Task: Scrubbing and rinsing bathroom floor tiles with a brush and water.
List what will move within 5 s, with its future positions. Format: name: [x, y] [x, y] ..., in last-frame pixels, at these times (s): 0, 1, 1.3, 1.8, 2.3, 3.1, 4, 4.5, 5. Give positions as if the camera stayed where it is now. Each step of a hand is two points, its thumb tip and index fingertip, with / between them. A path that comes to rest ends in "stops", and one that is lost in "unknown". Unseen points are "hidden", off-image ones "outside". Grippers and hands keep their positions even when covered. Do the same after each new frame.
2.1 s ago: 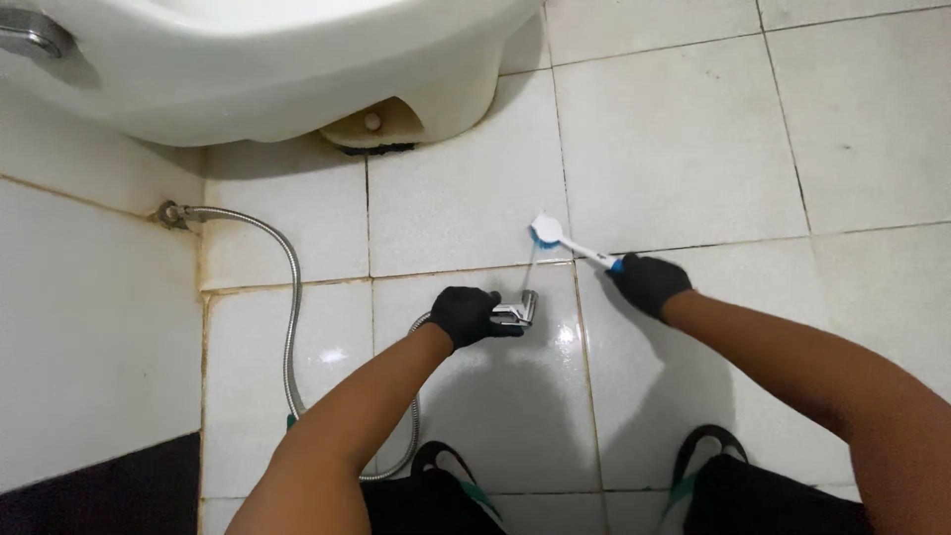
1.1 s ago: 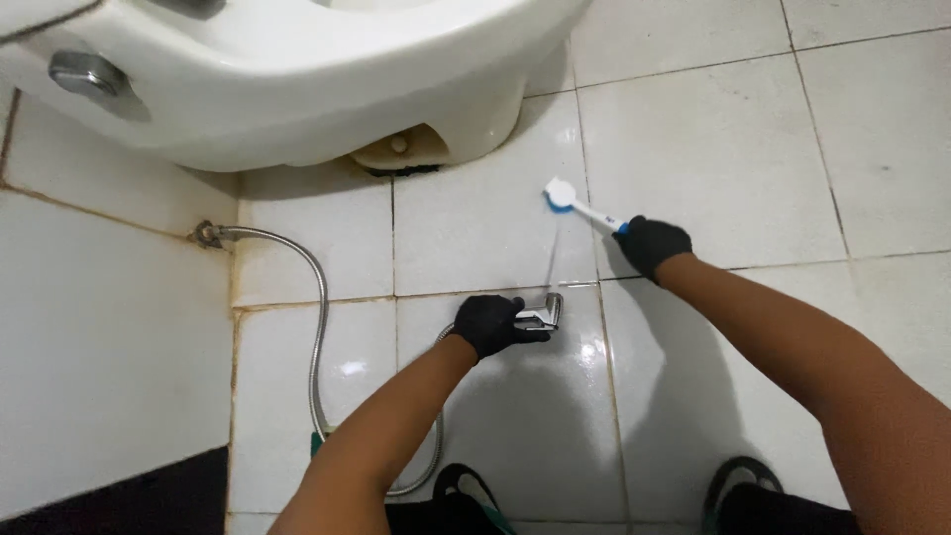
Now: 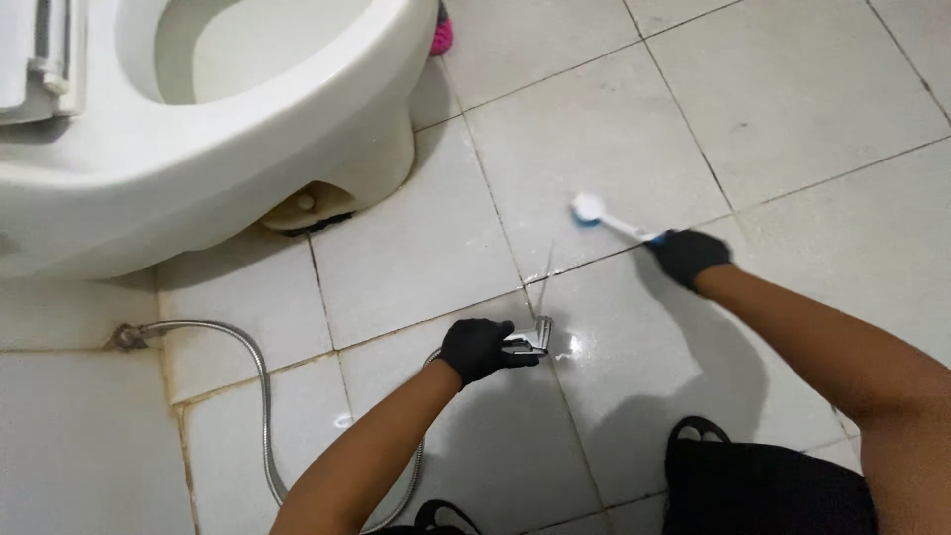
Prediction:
white and blue scrub brush: [615, 224] [637, 263] [720, 226] [734, 234] [734, 234] [745, 235] [751, 211] [685, 239] [604, 265]
chrome bidet sprayer with hose: [530, 339] [597, 342] [596, 339] [600, 342] [609, 354] [636, 352] [634, 345] [611, 344] [552, 334]
left hand: [530, 351]/[504, 349] [604, 366]/[572, 343] [602, 361]/[568, 342] [608, 362]/[575, 338] [618, 372]/[587, 340] [641, 372]/[606, 345] [637, 369]/[604, 338] [609, 365]/[585, 329] [557, 356]/[525, 334]
right hand: [651, 247]/[673, 260] [673, 298]/[684, 299] [729, 271]/[737, 284] [743, 275]/[753, 290] [759, 270]/[763, 287] [769, 268]/[778, 288] [771, 247]/[778, 262] [718, 272]/[721, 289] [639, 288]/[651, 299]

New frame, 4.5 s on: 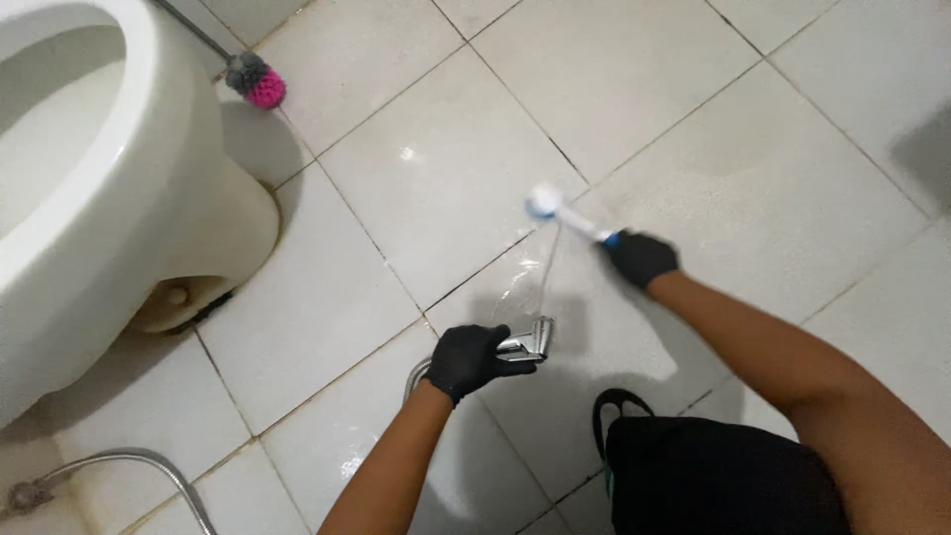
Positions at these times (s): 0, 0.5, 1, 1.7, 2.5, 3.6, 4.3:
white and blue scrub brush: [574, 220] [508, 267] [540, 235] [620, 163] [580, 133] [380, 187] [415, 142]
chrome bidet sprayer with hose: [529, 345] [477, 350] [468, 356] [457, 325] [453, 305] [359, 252] [375, 230]
left hand: [529, 368]/[504, 337] [485, 373]/[454, 358] [473, 379]/[441, 363] [461, 349]/[430, 330] [461, 323]/[420, 310] [364, 262]/[346, 272] [382, 238]/[363, 250]
right hand: [609, 243]/[622, 255] [544, 281]/[563, 285] [561, 260]/[581, 268] [632, 190]/[651, 204] [593, 155]/[611, 166] [401, 198]/[431, 208] [437, 152]/[461, 163]

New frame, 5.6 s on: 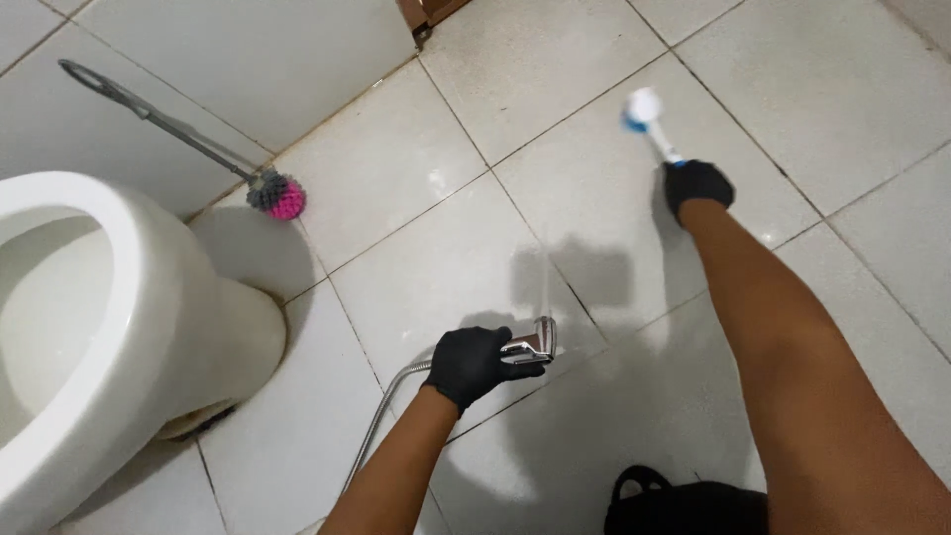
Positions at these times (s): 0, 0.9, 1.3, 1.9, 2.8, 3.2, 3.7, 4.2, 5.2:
white and blue scrub brush: [658, 137] [606, 140] [658, 101] [690, 81] [640, 175] [734, 161] [635, 244] [592, 288] [807, 257]
chrome bidet sprayer with hose: [532, 346] [537, 339] [533, 340] [538, 338] [547, 344] [552, 351] [551, 364] [397, 357] [374, 355]
left hand: [537, 371]/[503, 352] [544, 362]/[509, 346] [537, 365]/[509, 344] [541, 364]/[516, 332] [550, 372]/[522, 350] [554, 379]/[529, 361] [554, 393]/[523, 369] [383, 398]/[373, 351] [345, 380]/[348, 368]
right hand: [659, 170]/[678, 189] [625, 169]/[637, 185] [670, 128]/[690, 150] [690, 105]/[704, 130] [656, 202]/[674, 227] [741, 194]/[758, 220] [669, 268]/[689, 269] [625, 313]/[645, 330] [809, 293]/[823, 331]

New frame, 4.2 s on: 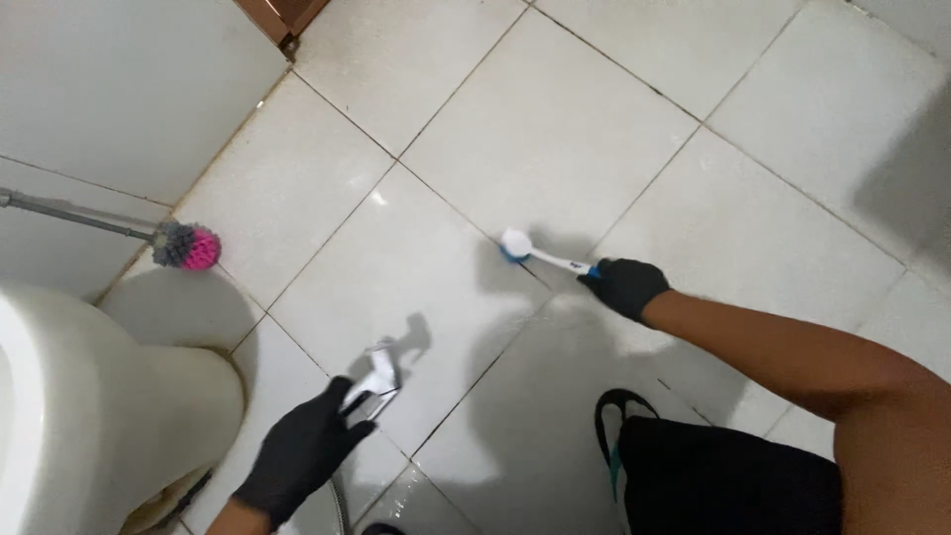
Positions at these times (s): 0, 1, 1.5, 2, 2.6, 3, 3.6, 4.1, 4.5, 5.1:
white and blue scrub brush: [548, 257] [734, 171] [626, 223] [560, 269] [680, 171] [601, 227] [480, 275] [491, 192] [405, 333] [352, 282]
chrome bidet sprayer with hose: [374, 385] [351, 390] [362, 390] [371, 386] [377, 398] [367, 391] [378, 393] [375, 402] [382, 394] [383, 401]
left hand: [371, 431]/[348, 386] [327, 426]/[328, 412] [338, 426]/[333, 403] [356, 431]/[343, 392] [361, 428]/[350, 398] [353, 422]/[339, 391] [358, 416]/[347, 391] [349, 425]/[339, 398] [344, 424]/[339, 404] [353, 425]/[344, 411]
right hand: [585, 272]/[609, 282] [744, 204]/[766, 234] [660, 246]/[683, 260] [598, 287]/[619, 291] [694, 205]/[713, 232] [635, 251]/[659, 263] [514, 300]/[529, 290] [509, 225]/[539, 221] [437, 334]/[455, 318] [377, 303]/[402, 303]

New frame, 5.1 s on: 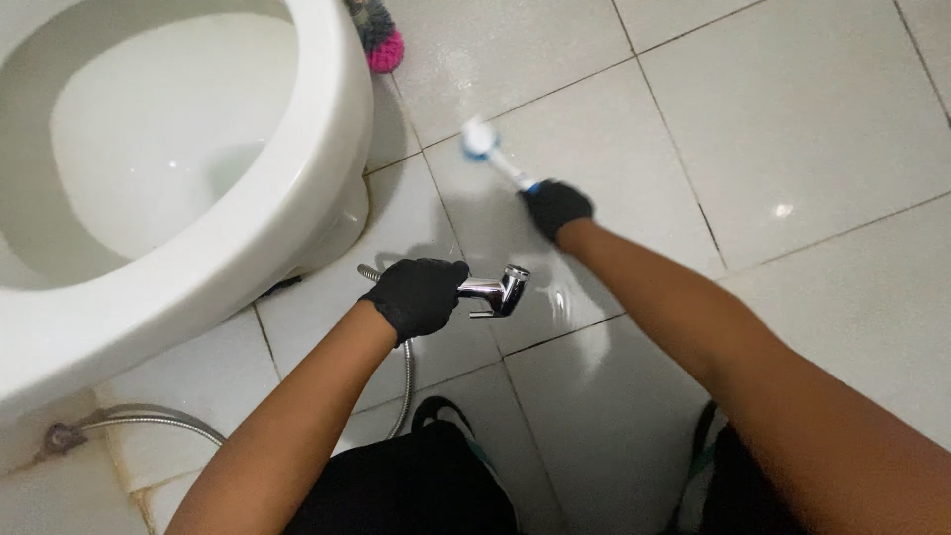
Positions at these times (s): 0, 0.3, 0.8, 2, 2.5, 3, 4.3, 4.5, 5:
white and blue scrub brush: [504, 163] [497, 179] [546, 220] [634, 282] [547, 297] [880, 294] [801, 339] [843, 344] [836, 353]
chrome bidet sprayer with hose: [496, 291] [495, 292] [492, 291] [459, 314] [477, 313] [473, 321] [666, 347] [721, 363] [734, 372]
left hand: [461, 299]/[455, 283] [457, 303]/[449, 286] [453, 299]/[452, 277] [399, 318]/[402, 310] [428, 318]/[427, 300] [432, 321]/[428, 309] [659, 371]/[642, 325] [718, 384]/[695, 345] [727, 387]/[710, 351]
right hand: [521, 195]/[536, 208] [528, 202]/[550, 204] [573, 251]/[602, 255] [678, 308]/[701, 294] [590, 326]/[614, 313] [883, 345]/[902, 375] [817, 381]/[813, 403] [848, 385]/[847, 404] [864, 396]/[863, 412]

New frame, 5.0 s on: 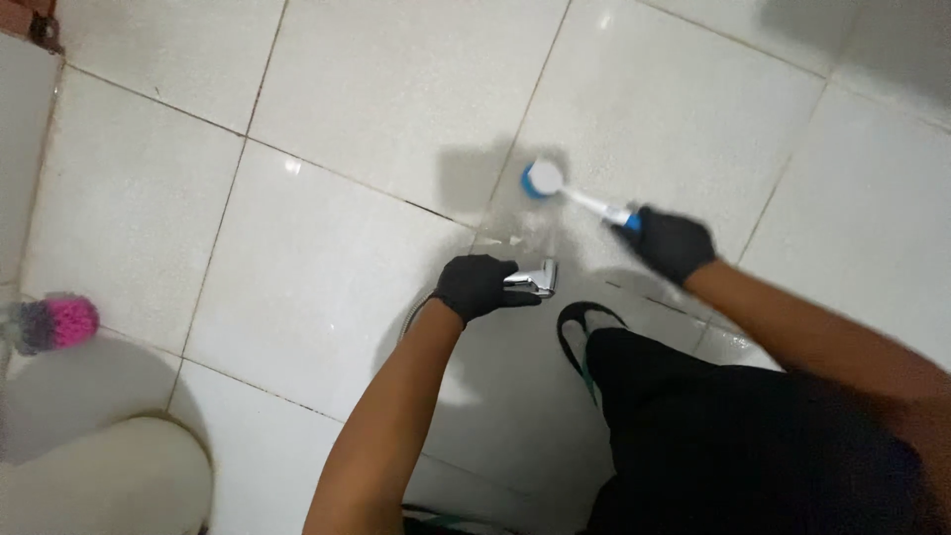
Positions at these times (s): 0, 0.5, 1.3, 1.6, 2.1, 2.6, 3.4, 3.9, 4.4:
white and blue scrub brush: [584, 199] [645, 150] [822, 168] [696, 178] [779, 97] [657, 65] [622, 6] [562, 58] [527, 123]
chrome bidet sprayer with hose: [535, 279] [572, 293] [556, 243] [424, 245] [381, 245] [373, 241] [373, 238] [372, 230] [365, 224]
left hand: [534, 304]/[511, 274] [563, 313]/[552, 279] [559, 278]/[538, 242] [449, 299]/[422, 267] [407, 283]/[387, 276] [385, 273]/[378, 267] [381, 275]/[367, 265] [381, 266]/[368, 256] [375, 262]/[369, 262]
right hand: [620, 224]/[642, 223] [673, 191]/[692, 205] [822, 216]/[830, 241] [713, 215]/[730, 237] [767, 149]/[779, 174] [679, 96]/[706, 124] [621, 64]/[651, 71] [613, 92]/[637, 89] [567, 147]/[592, 149]

